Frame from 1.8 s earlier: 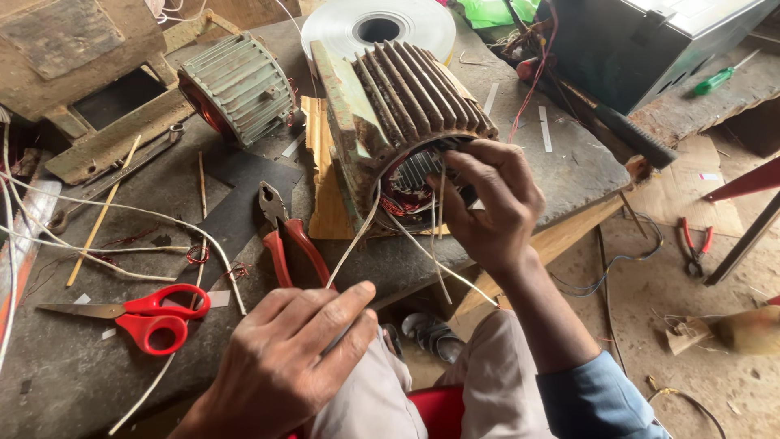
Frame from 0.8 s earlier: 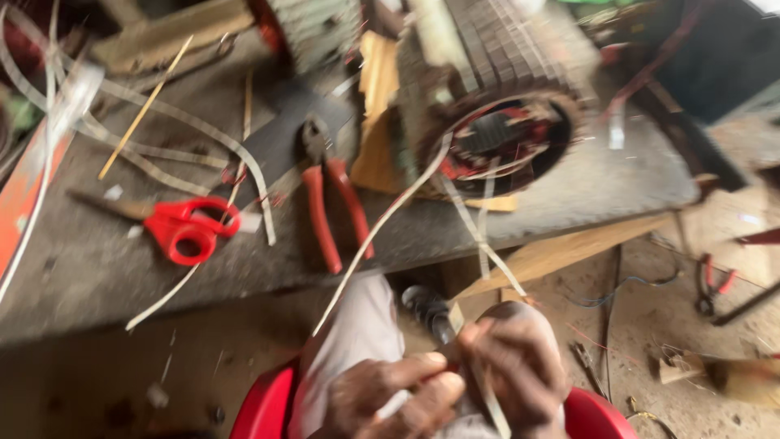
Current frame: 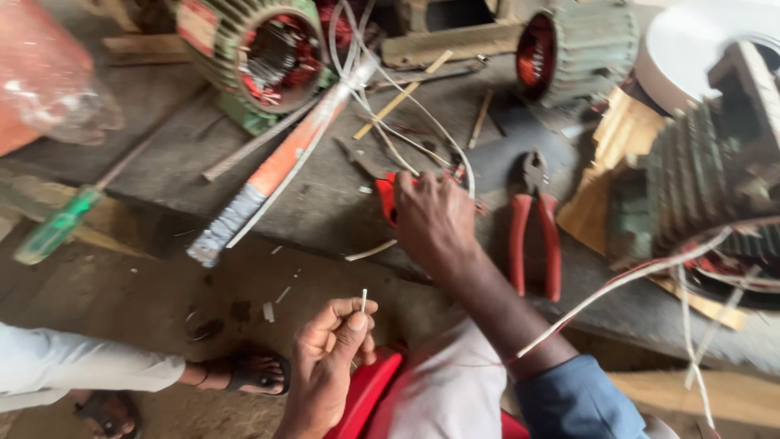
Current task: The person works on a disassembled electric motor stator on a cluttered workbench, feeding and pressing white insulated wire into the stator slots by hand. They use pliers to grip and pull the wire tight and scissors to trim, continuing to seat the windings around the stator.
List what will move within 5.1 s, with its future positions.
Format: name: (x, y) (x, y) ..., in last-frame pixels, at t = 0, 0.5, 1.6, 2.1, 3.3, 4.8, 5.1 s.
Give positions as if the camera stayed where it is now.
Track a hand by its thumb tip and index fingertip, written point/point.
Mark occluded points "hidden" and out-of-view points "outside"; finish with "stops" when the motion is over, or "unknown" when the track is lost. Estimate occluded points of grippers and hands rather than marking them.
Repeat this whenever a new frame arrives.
red-handled scissors: (385, 189) (476, 339) (462, 221) (480, 201) stops
short white insulation sleeve: (362, 320) (376, 242) (378, 308) hidden outside outside outside
left hand: (363, 321)/(375, 310) (383, 240)/(380, 238) (369, 294)/(360, 282) outside/(504, 438) outside outside outside
right hand: (406, 204)/(412, 188) (476, 396)/(480, 324) (466, 249)/(476, 232) outside outside outside outside

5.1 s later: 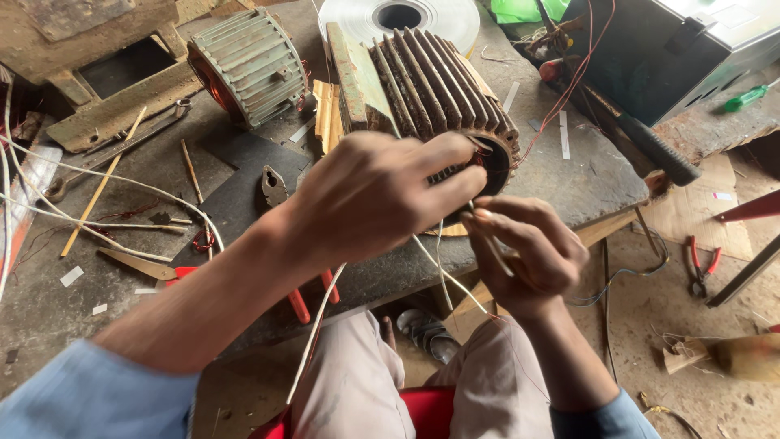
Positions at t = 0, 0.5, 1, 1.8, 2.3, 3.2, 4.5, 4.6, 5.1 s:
red-handled scissors: (174, 274) (174, 274) (174, 274) (147, 290) (310, 308) (607, 340) (588, 195) (583, 165) (618, 112)
short white insulation sleeve: (492, 248) (467, 198) (462, 186) (451, 183) (451, 183) (451, 183) hidden hidden hidden
left hand: (457, 184)/(473, 170) (254, 362)/(240, 349) (349, 400)/(348, 395) (268, 351)/(233, 302) unknown
right hand: (468, 218)/(480, 213) (456, 164)/(462, 163) (459, 162)/(469, 150) (446, 425)/(434, 399) outside/(412, 438) (623, 300)/(607, 265) (495, 260)/(558, 218) (482, 238)/(557, 199) (523, 161)/(559, 185)

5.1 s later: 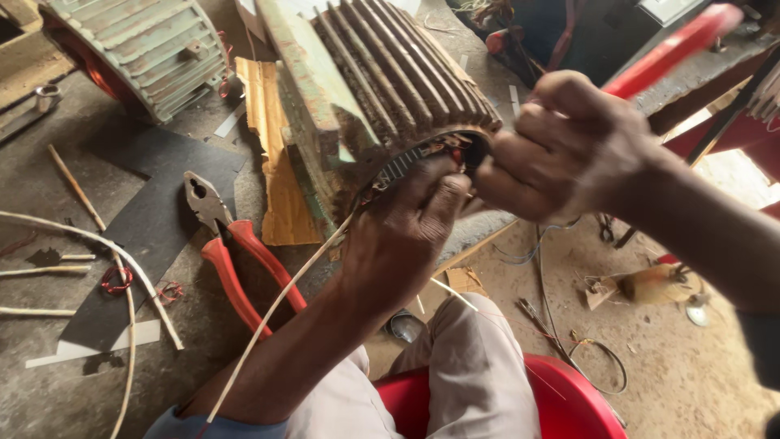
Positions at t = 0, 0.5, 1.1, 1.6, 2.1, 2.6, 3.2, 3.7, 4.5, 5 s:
red-handled scissors: (603, 104) (615, 116) (460, 231) (478, 209) (468, 268) (448, 297) (469, 284) (481, 278) (618, 121) (674, 185)
left hand: (452, 194)/(456, 177) (457, 195)/(437, 174) (437, 202)/(459, 171) (429, 209)/(451, 176) (427, 212)/(451, 177) (434, 225)/(445, 182) (435, 199)/(450, 178) (442, 206)/(463, 182) (443, 210)/(466, 194) (452, 209)/(461, 193)
right hand: (492, 150)/(532, 174) (486, 195)/(551, 196) (467, 203)/(454, 219) (469, 205)/(481, 224) (469, 252)/(466, 202) (482, 251)/(473, 207) (470, 224)/(482, 182) (497, 226)/(497, 205) (478, 167)/(533, 149) (528, 243)/(545, 222)

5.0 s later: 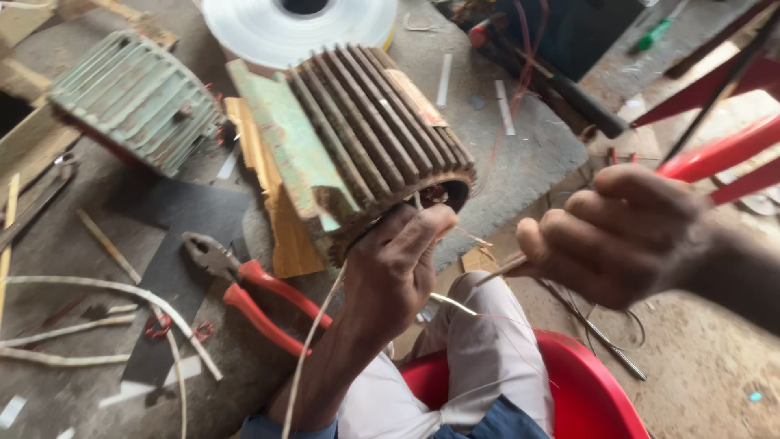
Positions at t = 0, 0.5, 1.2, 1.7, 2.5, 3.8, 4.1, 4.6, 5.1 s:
red-handled scissors: (652, 189) (471, 313) (487, 254) (556, 157) (574, 155) (438, 274) (499, 273) (546, 155) (542, 212)
left hand: (443, 229)/(449, 216) (436, 226)/(445, 220) (427, 228)/(440, 217) (424, 227)/(443, 217) (427, 229)/(444, 219) (419, 227)/(434, 218) (423, 222)/(436, 215) (424, 223)/(439, 212) (435, 227)/(440, 217)
right hand: (518, 249)/(533, 229) (487, 269)/(481, 227) (471, 236)/(478, 214) (457, 229)/(484, 211) (476, 209)/(507, 215) (441, 238)/(449, 205) (501, 230)/(506, 200) (464, 220)/(476, 204) (493, 224)/(483, 213)

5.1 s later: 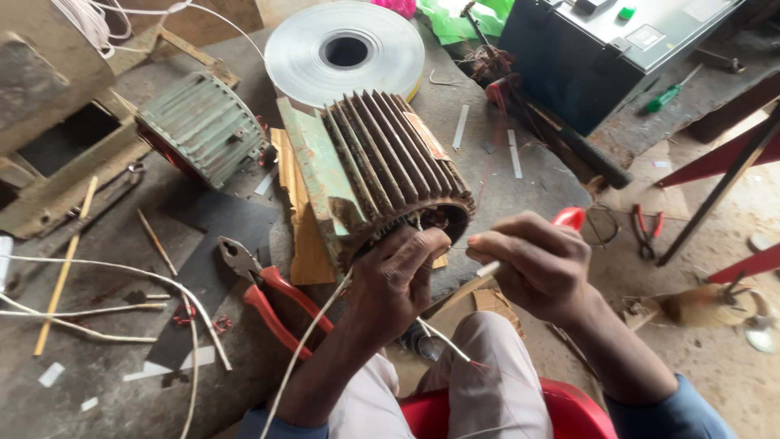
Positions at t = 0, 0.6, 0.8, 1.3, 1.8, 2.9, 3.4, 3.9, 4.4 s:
red-handled scissors: (536, 241) (527, 254) (524, 258) (522, 308) (478, 255) (617, 184) (522, 275) (466, 329) (494, 263)
right hand: (491, 249)/(482, 238) (463, 252)/(466, 250) (470, 253)/(472, 248) (502, 260)/(485, 251) (454, 247)/(454, 256) (476, 260)/(524, 232) (487, 284)/(484, 243) (473, 275)/(473, 242) (454, 265)/(466, 247)

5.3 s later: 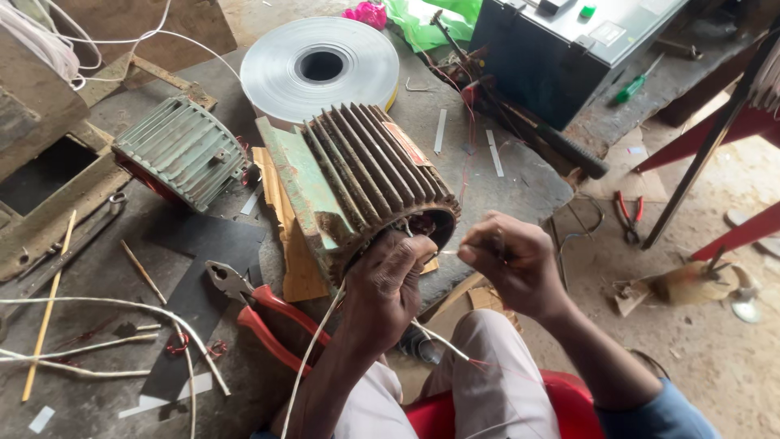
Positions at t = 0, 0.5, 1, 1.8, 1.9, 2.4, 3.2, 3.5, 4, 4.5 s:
red-handled scissors: (500, 246) (500, 263) (493, 254) (505, 367) (463, 365) (447, 335) (449, 342) (494, 319) (490, 299) (536, 188)
right hand: (458, 256)/(463, 249) (458, 252)/(467, 255) (457, 254)/(459, 256) (513, 279)/(499, 251) (481, 286)/(471, 253) (464, 282)/(459, 247) (465, 285)/(463, 249) (505, 262)/(500, 241) (482, 255)/(482, 234) (446, 256)/(452, 233)

